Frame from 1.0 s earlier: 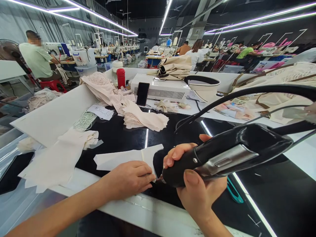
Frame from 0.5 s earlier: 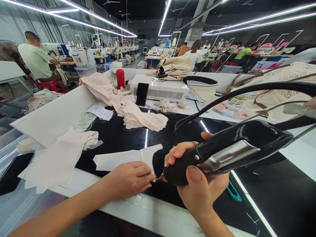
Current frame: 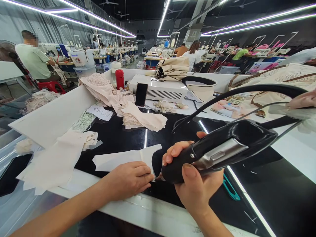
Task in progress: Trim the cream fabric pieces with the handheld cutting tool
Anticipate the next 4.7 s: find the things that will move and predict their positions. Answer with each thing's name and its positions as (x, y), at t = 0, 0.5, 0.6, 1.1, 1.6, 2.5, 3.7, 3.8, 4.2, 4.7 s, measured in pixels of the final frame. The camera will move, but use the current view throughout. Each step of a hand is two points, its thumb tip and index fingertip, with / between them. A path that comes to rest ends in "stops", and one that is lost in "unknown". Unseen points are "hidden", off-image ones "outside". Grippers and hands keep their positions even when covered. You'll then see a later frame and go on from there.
black handheld cutting tool: (217, 151) (218, 152) (217, 151) (214, 150) (219, 151) (211, 130) (211, 129) (211, 129) (216, 134) (215, 134)
curved cream fabric piece: (130, 160) (130, 160) (130, 160) (130, 160) (131, 160) (129, 172) stops
left hand: (152, 184)/(153, 179) (152, 184)/(154, 179) (152, 184)/(154, 179) (152, 184)/(154, 179) (150, 184)/(153, 178) (160, 169)/(165, 166) (158, 169)/(164, 163) (157, 169)/(163, 163) (158, 168)/(163, 163) (150, 164)/(156, 166)
right hand: (183, 159)/(198, 135) (184, 159)/(198, 135) (182, 157)/(196, 135) (181, 156)/(193, 137) (187, 158)/(199, 136) (188, 132)/(197, 128) (186, 131)/(197, 128) (187, 131)/(198, 128) (190, 135)/(199, 132) (188, 136)/(199, 131)

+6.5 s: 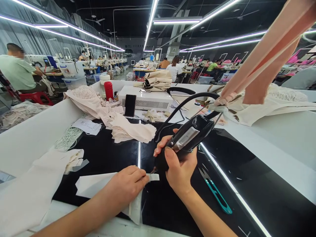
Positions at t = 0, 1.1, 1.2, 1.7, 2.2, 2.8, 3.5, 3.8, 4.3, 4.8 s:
black handheld cutting tool: (185, 142) (193, 147) (191, 147) (196, 148) (196, 147) (205, 162) (211, 170) (209, 157) (215, 143) (215, 143)
curved cream fabric piece: (119, 188) (118, 188) (119, 188) (119, 189) (119, 189) (122, 188) (123, 185) (124, 188) stops
left hand: (141, 181)/(149, 178) (140, 180)/(149, 178) (140, 180)/(149, 178) (139, 180)/(149, 179) (140, 179)/(148, 178) (127, 196)/(137, 200) (128, 194)/(139, 200) (124, 196)/(136, 204) (131, 189)/(132, 195) (133, 193)/(134, 189)
right hand: (163, 144)/(173, 139) (169, 150)/(178, 139) (167, 150)/(177, 139) (172, 149)/(183, 138) (171, 148)/(181, 139) (174, 161)/(187, 148) (177, 168)/(189, 153) (177, 159)/(189, 147) (169, 175)/(169, 172) (147, 187)/(146, 188)

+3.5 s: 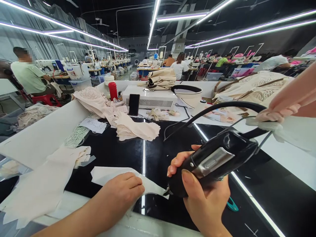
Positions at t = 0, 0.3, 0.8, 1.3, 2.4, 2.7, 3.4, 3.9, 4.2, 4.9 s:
black handheld cutting tool: (211, 163) (210, 150) (215, 138) stops
left hand: (133, 190)/(144, 196) (129, 192)/(141, 200) (136, 185)/(137, 190) (138, 189)/(139, 186) (140, 188)/(142, 182) (139, 188)/(142, 181) (139, 189)/(142, 180) (139, 188)/(143, 181) (144, 182)/(147, 178) (143, 180)/(146, 180)
right hand: (180, 163)/(192, 150) (180, 155)/(192, 143) (173, 171)/(172, 168) (152, 184)/(151, 185) (151, 182)/(152, 188) (152, 182)/(151, 187) (151, 183)/(150, 185) (152, 181)/(152, 187) (152, 183)/(152, 186) (153, 183)/(149, 183)

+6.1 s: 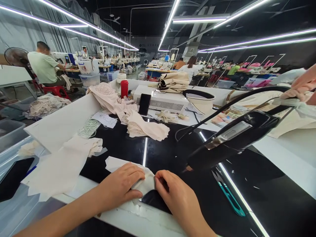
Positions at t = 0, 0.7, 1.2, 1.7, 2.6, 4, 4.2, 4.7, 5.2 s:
black handheld cutting tool: (233, 139) (233, 139) (233, 139) (226, 142) (217, 163) (206, 154) (209, 157) (212, 157) (201, 151)
left hand: (141, 194)/(146, 181) (139, 197)/(146, 180) (152, 190)/(155, 187) (160, 197)/(162, 190) (160, 196)/(162, 187) (160, 201)/(159, 185) (159, 203)/(157, 185) (161, 208)/(157, 185) (158, 207)/(157, 185)
right hand: (158, 176)/(157, 183) (159, 173)/(158, 181) (181, 177)/(178, 172) (213, 148)/(227, 128) (185, 158)/(206, 145) (177, 150)/(195, 141) (178, 153)/(197, 142) (179, 152)/(198, 141) (174, 147)/(190, 140)

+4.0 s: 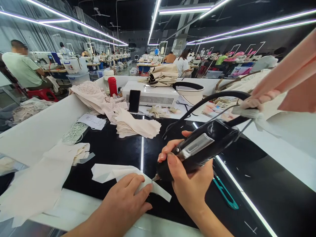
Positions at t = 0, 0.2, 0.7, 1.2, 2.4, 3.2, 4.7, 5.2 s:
black handheld cutting tool: (196, 149) (198, 152) (198, 151) (186, 147) (212, 156) (217, 172) (219, 161) (203, 155)
curved cream fabric piece: (130, 177) (131, 178) (131, 177) (131, 177) (125, 175) (123, 183) stops
left hand: (153, 202)/(151, 185) (153, 204)/(150, 185) (156, 209)/(150, 185) (153, 208)/(150, 185) (125, 179)/(136, 177) (134, 181)/(134, 177) (147, 200)/(151, 193) (146, 202)/(152, 193)
right hand: (165, 149)/(182, 137) (165, 152)/(184, 138) (167, 151)/(185, 137) (161, 146)/(177, 137) (177, 153)/(192, 138) (174, 166)/(192, 150) (180, 159)/(192, 142) (171, 154)/(185, 140)

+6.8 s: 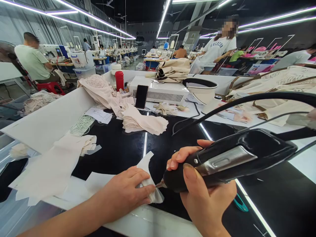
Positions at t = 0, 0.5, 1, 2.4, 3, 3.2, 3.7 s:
black handheld cutting tool: (227, 161) (221, 157) (215, 152) (221, 158) (214, 150) (209, 149) (201, 144)
curved cream fabric piece: (131, 183) (132, 185) (132, 187) (141, 195) stops
left hand: (151, 198)/(154, 187) (151, 199)/(155, 190) (154, 207)/(156, 193) (145, 192)/(150, 184) stops
right hand: (183, 158)/(199, 143) (179, 152)/(196, 140) (177, 150)/(195, 139) (178, 155)/(196, 143) (175, 148)/(193, 136) (172, 148)/(190, 137) (168, 144)/(185, 136)

